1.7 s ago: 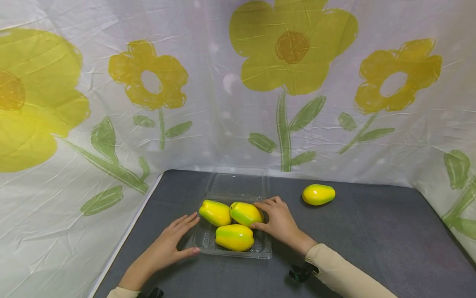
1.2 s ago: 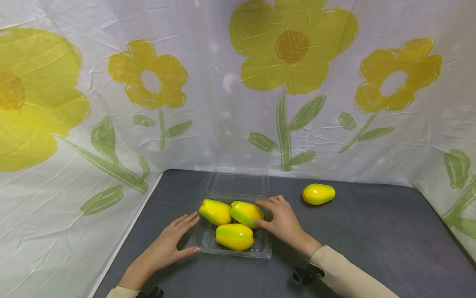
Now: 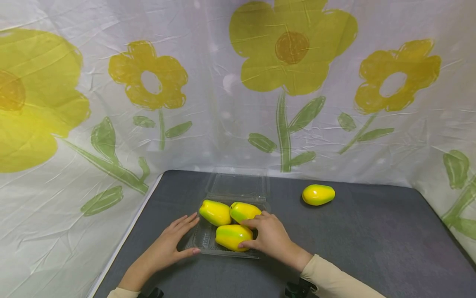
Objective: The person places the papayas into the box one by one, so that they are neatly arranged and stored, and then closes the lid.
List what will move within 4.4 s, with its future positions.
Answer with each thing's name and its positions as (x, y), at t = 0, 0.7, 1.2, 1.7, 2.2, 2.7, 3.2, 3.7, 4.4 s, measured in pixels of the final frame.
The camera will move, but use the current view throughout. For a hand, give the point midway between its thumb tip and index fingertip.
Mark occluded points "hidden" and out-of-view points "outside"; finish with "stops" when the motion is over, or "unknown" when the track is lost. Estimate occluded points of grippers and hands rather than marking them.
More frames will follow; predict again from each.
yellow-green papaya: (234, 238) (233, 238) (228, 237) (221, 235) (215, 235) stops
right hand: (235, 235) (234, 238) (232, 235) (226, 233) (221, 234) stops

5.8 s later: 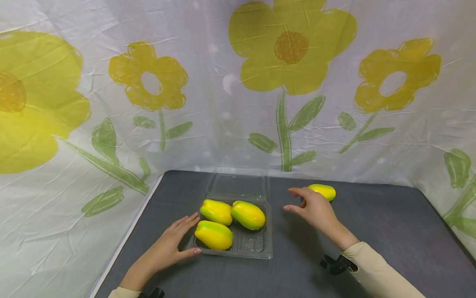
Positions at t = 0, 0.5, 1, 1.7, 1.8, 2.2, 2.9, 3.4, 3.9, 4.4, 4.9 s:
right hand: (282, 199) (304, 188) (307, 189) (309, 194) (310, 195) (317, 194) (323, 194) (320, 192) (321, 193) (319, 195) (314, 198)

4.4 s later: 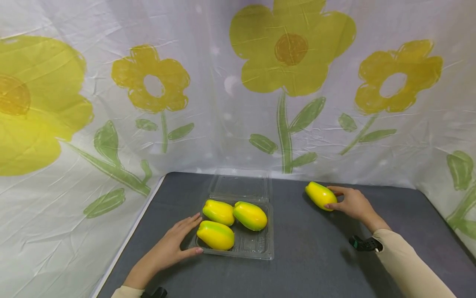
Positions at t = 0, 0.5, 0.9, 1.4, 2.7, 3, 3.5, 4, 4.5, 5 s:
yellow-green papaya: (321, 196) (316, 199) (308, 201) (293, 205) (270, 215) (264, 217) (255, 219) (251, 226) (248, 233) (248, 236)
right hand: (320, 196) (316, 200) (309, 202) (296, 206) (272, 215) (266, 218) (258, 220) (254, 226) (251, 232) (250, 235)

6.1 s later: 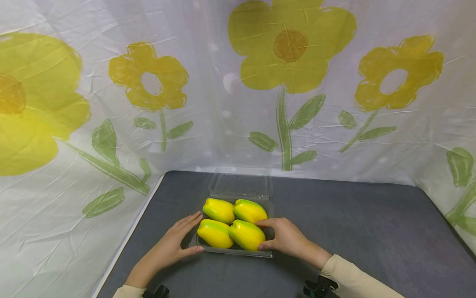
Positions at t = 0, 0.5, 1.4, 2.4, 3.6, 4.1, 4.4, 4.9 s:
right hand: (250, 235) (251, 234) (271, 209) (271, 188) (267, 185) (267, 182) unknown

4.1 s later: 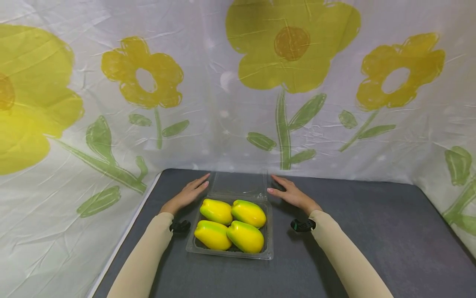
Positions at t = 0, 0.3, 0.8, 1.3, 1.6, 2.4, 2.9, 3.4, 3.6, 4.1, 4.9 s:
left hand: (205, 179) (204, 176) (203, 169) (199, 162) (197, 162) (191, 165) (186, 172) (181, 189) (180, 194) (181, 205) (185, 217)

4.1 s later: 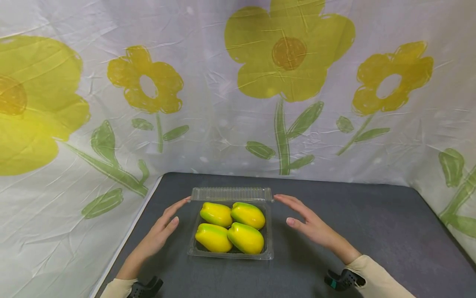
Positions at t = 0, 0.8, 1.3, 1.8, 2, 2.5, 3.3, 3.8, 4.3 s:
left hand: (181, 207) (185, 219) (190, 225) (193, 230) stops
right hand: (276, 207) (270, 226) (266, 236) stops

